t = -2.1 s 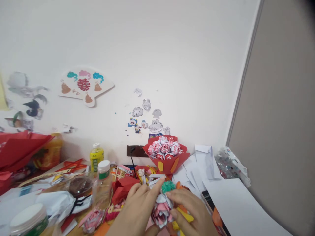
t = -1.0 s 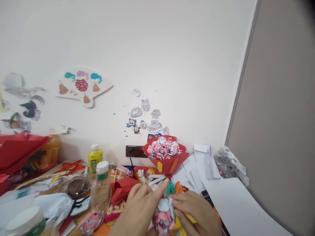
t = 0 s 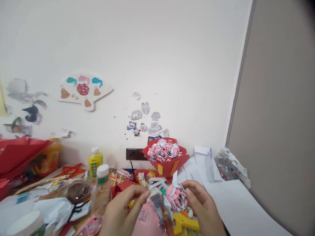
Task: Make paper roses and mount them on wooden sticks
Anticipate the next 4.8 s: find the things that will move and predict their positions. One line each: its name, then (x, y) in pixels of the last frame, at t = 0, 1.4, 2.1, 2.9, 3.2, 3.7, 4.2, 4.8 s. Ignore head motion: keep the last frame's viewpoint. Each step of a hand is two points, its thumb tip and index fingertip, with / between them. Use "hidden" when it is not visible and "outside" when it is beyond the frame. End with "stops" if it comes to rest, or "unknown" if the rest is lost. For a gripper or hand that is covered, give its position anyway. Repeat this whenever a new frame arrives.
pink and white paper rose: (175, 197) (169, 220) (170, 234) outside (171, 198) (169, 206) (170, 208) (165, 202)
left hand: (148, 192)/(147, 199) (164, 208)/(168, 211) (167, 217)/(166, 221) (166, 216)/(169, 216) (175, 225)/(165, 177) (166, 214)/(174, 185) (161, 219)/(175, 187) (161, 209)/(168, 180)
right hand: (184, 189)/(180, 188) (170, 207)/(170, 205) (170, 220)/(169, 219) (173, 215)/(168, 215) (180, 190)/(180, 185) (177, 193)/(175, 196) (176, 197)/(170, 195) (174, 204)/(169, 188)

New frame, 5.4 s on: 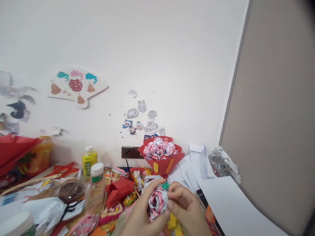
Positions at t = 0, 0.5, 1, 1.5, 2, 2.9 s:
pink and white paper rose: (158, 203) (159, 208) (156, 198) (141, 194) (135, 194) (145, 189)
yellow hot glue gun: (172, 222) (172, 222) (172, 222) (171, 216) (200, 181) hidden
left hand: (163, 209)/(164, 182) (166, 217)/(170, 189) (163, 210)/(162, 179) (148, 203)/(147, 175) (141, 204)/(140, 176) (152, 192)/(146, 174)
right hand: (169, 201)/(169, 201) (170, 210)/(168, 200) (191, 183)/(187, 184) (182, 216)/(174, 206) (194, 185)/(190, 190) unknown

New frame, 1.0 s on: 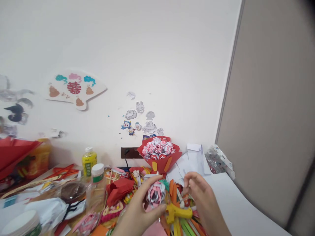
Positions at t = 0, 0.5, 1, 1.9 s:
pink and white paper rose: (155, 195) (141, 190) (136, 191) (144, 186)
yellow hot glue gun: (176, 212) (170, 212) (195, 177) hidden
left hand: (161, 205)/(161, 177) (147, 198)/(146, 173) (142, 199)/(140, 174) (151, 189)/(145, 172)
right hand: (188, 179)/(184, 180) (181, 212)/(173, 203) (191, 181)/(187, 187) unknown

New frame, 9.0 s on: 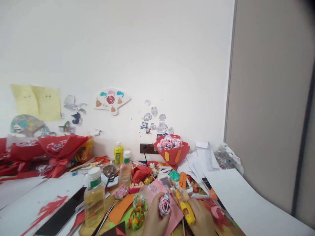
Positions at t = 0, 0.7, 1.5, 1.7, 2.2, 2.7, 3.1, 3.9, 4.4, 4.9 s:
yellow hot glue gun: (186, 207) (184, 207) (180, 223) (181, 219) (180, 216) (179, 215) (181, 215) (179, 219) (179, 212) (181, 212)
left hand: (167, 211)/(165, 195) (168, 211)/(166, 195) (162, 206)/(159, 192) (163, 206)/(162, 192) (165, 207)/(163, 193) stops
right hand: (189, 205)/(186, 204) (188, 205)/(185, 206) (184, 220)/(177, 211) (184, 217)/(177, 206) (183, 215)/(178, 210) (183, 214)/(180, 214) (181, 213)/(184, 218) (181, 213)/(178, 212) (179, 212)/(184, 219) (181, 211)/(186, 219)

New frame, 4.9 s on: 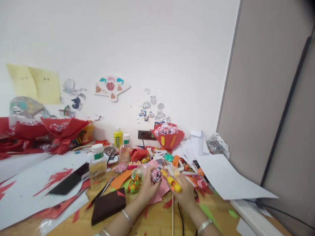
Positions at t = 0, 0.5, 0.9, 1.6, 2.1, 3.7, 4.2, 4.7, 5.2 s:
left hand: (159, 178)/(158, 170) (158, 178)/(157, 169) (156, 178)/(157, 169) (157, 178)/(157, 169) (157, 179)/(157, 169) (160, 182)/(157, 169) (158, 185)/(158, 173) stops

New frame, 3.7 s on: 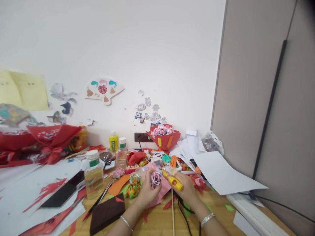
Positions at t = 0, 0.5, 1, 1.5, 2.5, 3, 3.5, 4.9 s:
pink and white paper rose: (156, 178) (156, 179) (155, 179) (155, 180) (166, 183) (167, 191) (166, 194) (165, 204)
yellow hot glue gun: (173, 181) (173, 182) (169, 186) (170, 185) (172, 191) stops
left hand: (159, 184)/(155, 171) (157, 187)/(157, 175) (157, 187)/(156, 175) (157, 186)/(156, 176) (166, 191)/(167, 174) (165, 183)/(167, 186) (167, 183)/(166, 186) (166, 191)/(164, 193)
right hand: (171, 180)/(174, 184) (175, 179)/(173, 182) (172, 181)/(171, 185) (173, 181)/(171, 184) (171, 174)/(169, 175) (167, 180)/(168, 180) (165, 183)/(169, 184) (168, 195)/(166, 194)

